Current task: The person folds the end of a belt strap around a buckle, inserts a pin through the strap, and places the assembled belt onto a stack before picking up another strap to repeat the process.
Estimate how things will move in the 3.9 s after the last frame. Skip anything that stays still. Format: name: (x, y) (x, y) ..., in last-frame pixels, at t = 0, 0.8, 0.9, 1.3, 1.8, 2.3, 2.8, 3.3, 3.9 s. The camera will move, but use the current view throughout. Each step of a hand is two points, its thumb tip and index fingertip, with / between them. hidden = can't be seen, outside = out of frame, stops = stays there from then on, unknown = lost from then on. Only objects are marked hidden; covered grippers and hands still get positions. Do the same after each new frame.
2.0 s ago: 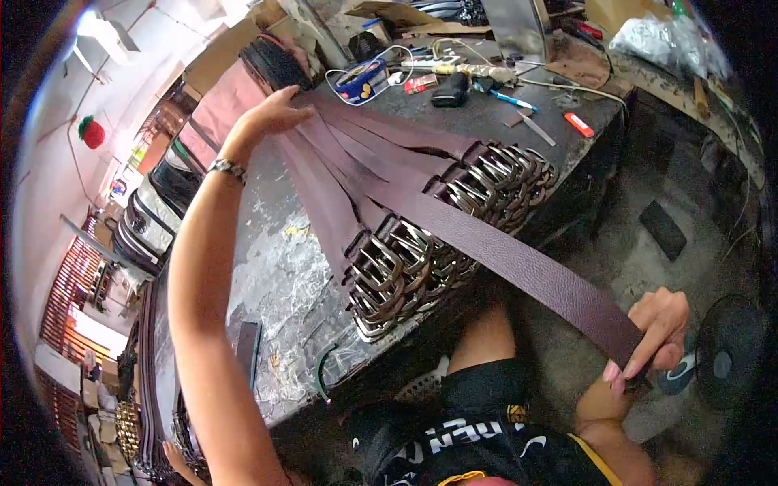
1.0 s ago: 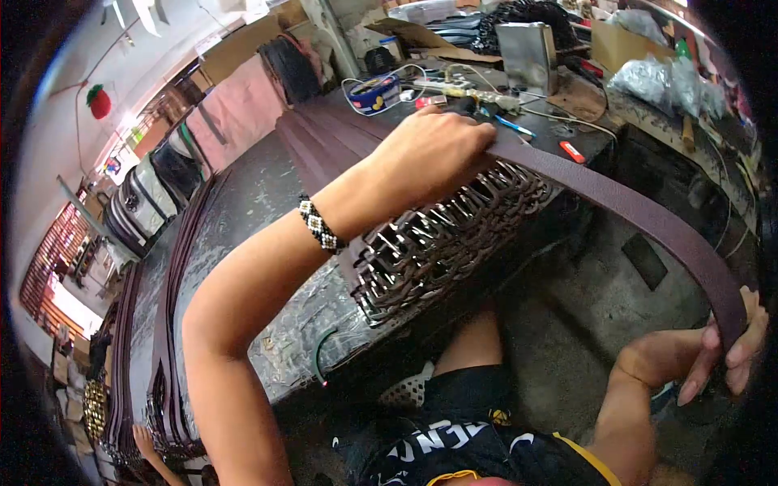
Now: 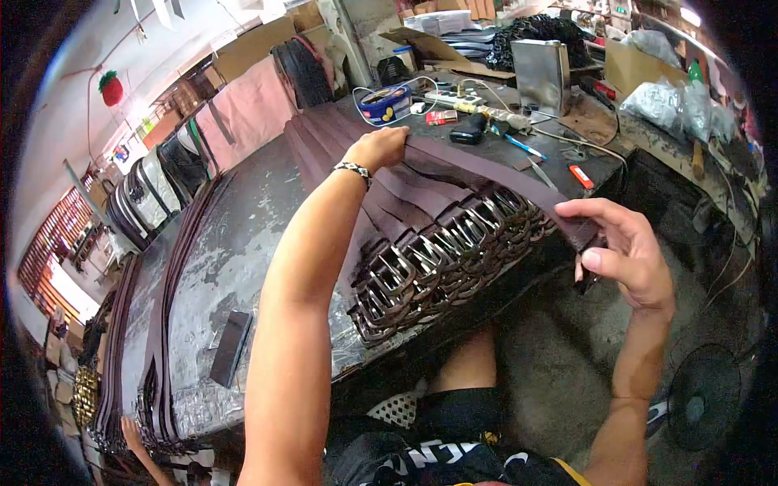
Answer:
brown leather belt with buckle: (468, 164) (492, 173) (482, 198) (459, 220) (467, 227) (446, 234) (427, 212) (415, 231) (389, 216)
left hand: (397, 145)/(402, 140) (382, 167)/(384, 153) (390, 174)/(389, 160) (349, 172)/(351, 160) (411, 194)/(414, 145) (401, 225)/(417, 192) (364, 189)/(377, 170) (374, 203)/(398, 179) (336, 176)/(344, 147)

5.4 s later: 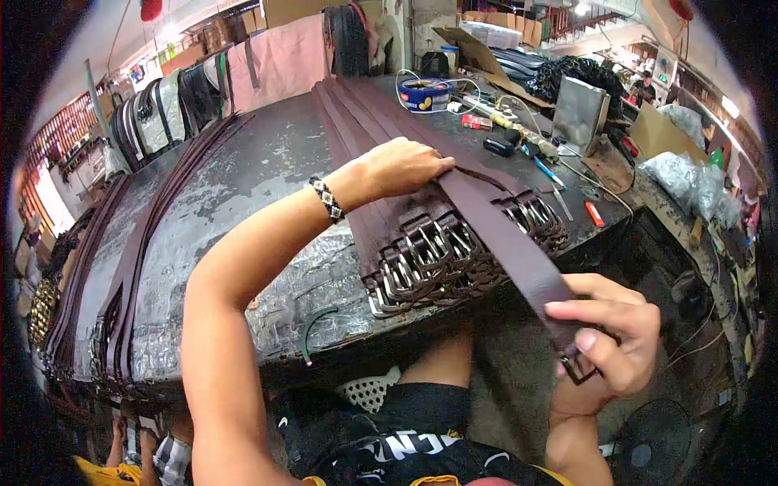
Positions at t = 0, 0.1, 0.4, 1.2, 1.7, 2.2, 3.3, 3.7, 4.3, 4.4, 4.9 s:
brown leather belt with buckle: (462, 194) (452, 187) (418, 167) (426, 169) (438, 179) (445, 165) hidden hidden hidden hidden hidden
left hand: (422, 174)/(445, 164) (414, 168)/(435, 159) (379, 145)/(396, 140) (391, 157)/(405, 146) (393, 176)/(420, 163) (410, 224)/(448, 190) (92, 425)/(78, 393) (96, 415)/(85, 385) (98, 411)/(87, 382) (103, 399)/(91, 372) (119, 368)/(106, 365)
right hand: (589, 348)/(557, 306) (571, 323)/(536, 288) (488, 233)/(463, 217) (480, 198)/(466, 193) (523, 215)/(515, 208) (503, 227)/(497, 216) (500, 268)/(495, 212) (509, 282)/(499, 224) (506, 280)/(486, 234) (505, 279)/(487, 233) (518, 272)/(511, 212)

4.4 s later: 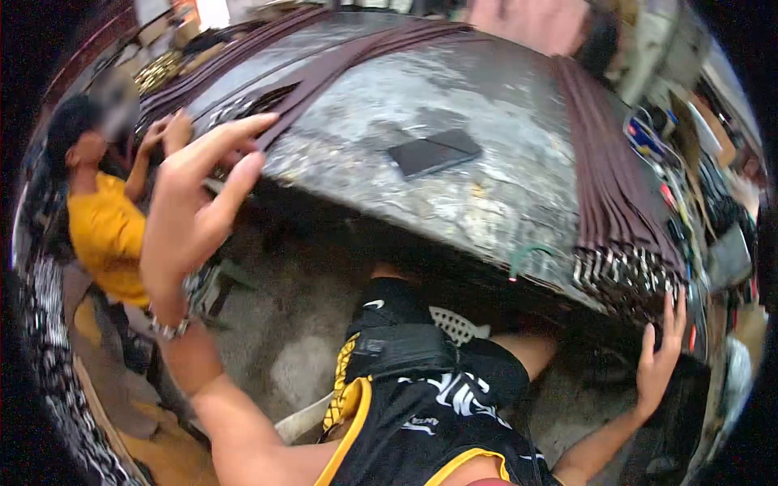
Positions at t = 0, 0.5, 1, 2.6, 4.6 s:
brown leather belt with buckle: hidden (296, 93) (316, 77) (462, 62) (514, 106)
left hand: (253, 158)/(265, 118) (245, 149)/(228, 140) (245, 145)/(227, 139) (385, 204)/(386, 199) (387, 343)/(386, 336)
right hand: (656, 327)/(672, 289) (682, 327)/(703, 290) (674, 276)/(678, 211) outside outside

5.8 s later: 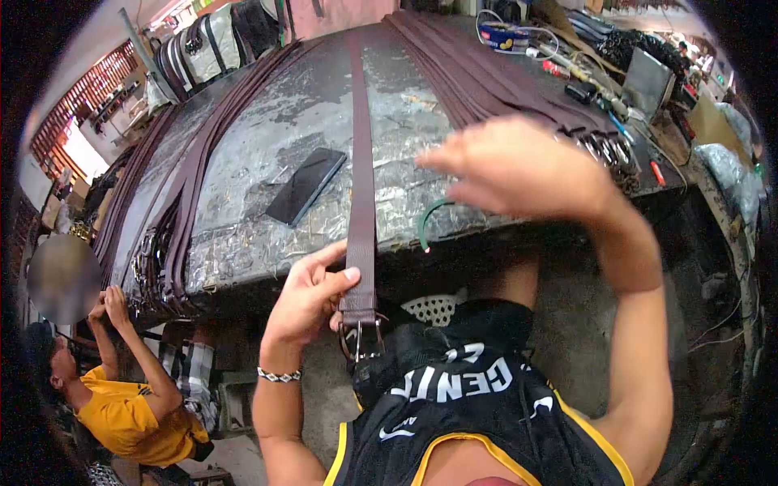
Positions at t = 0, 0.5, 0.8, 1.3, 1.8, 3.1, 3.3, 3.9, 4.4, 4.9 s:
brown leather belt with buckle: (361, 140) (377, 123) (375, 129) (384, 134) (387, 153) (391, 170) stops
curved green incense stick: (425, 216) (429, 223) (458, 241) (463, 231) (475, 211) (434, 224) (434, 224) (454, 216) (461, 206) (456, 215)
left hand: (358, 271)/(364, 245) (390, 188)/(377, 162) (371, 194)/(362, 166) (395, 238)/(395, 213) (392, 248)/(388, 228) (386, 236)/(381, 233) (385, 236)/(381, 234) (400, 250)/(380, 258) (421, 241)/(391, 232) (420, 245)/(392, 233)
right hand: (458, 192)/(437, 161) (452, 207)/(449, 197) (485, 225)/(482, 213) (482, 218)/(486, 209) (505, 198)/(504, 194) (462, 242)/(467, 235) (462, 242)/(468, 236) (480, 235)/(485, 230) (490, 222)/(494, 217) (487, 225)/(491, 220)

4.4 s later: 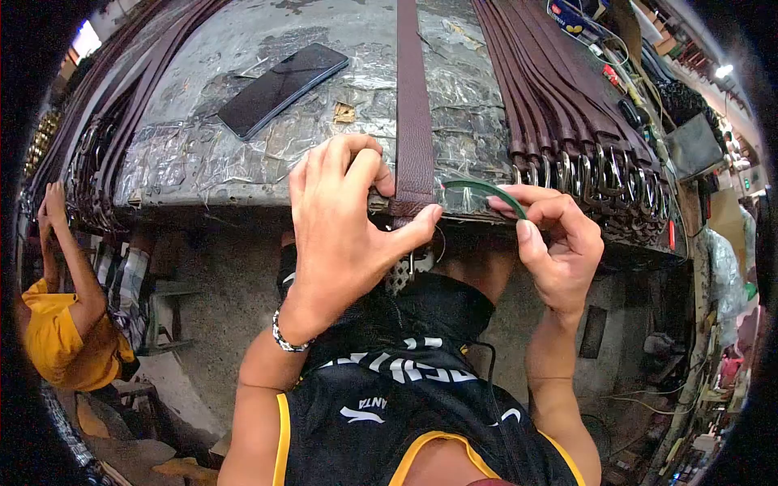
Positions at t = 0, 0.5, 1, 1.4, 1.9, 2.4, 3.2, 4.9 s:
curved green incense stick: (489, 187) (477, 195) (478, 194) (479, 193) (509, 189) (505, 184) (499, 174) hidden
left hand: (417, 213)/(380, 188) (414, 216)/(381, 191) (415, 217)/(382, 189) (415, 217)/(380, 190) (381, 234)/(390, 196) (397, 192)/(407, 166) (409, 206)/(409, 174) (380, 205)/(380, 196)

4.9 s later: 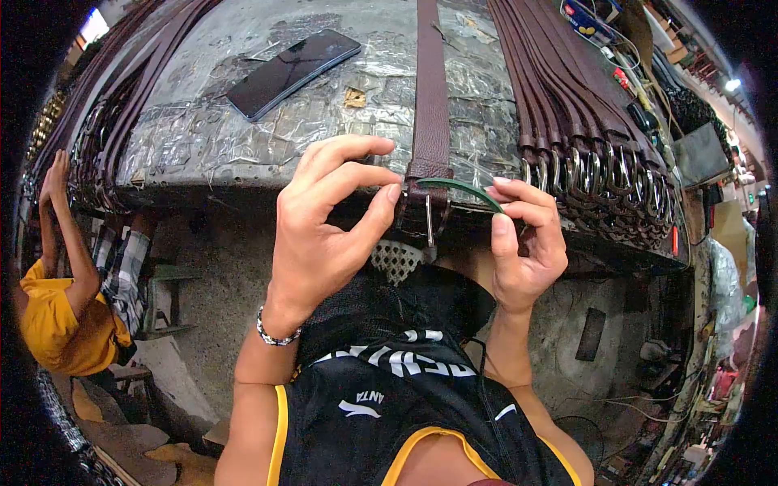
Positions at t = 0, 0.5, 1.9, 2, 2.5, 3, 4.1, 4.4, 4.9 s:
curved green incense stick: hidden (463, 185) (518, 249) (510, 216) (510, 189) (509, 180) (513, 178) (496, 189) (489, 189)
left hand: (389, 189)/(389, 180) (377, 205)/(362, 209) (434, 216)/(463, 184) (439, 214)/(464, 186) (416, 191)/(417, 181) (437, 203)/(445, 181) (423, 188)/(427, 175) (420, 191)/(418, 186) (420, 191)/(420, 183)

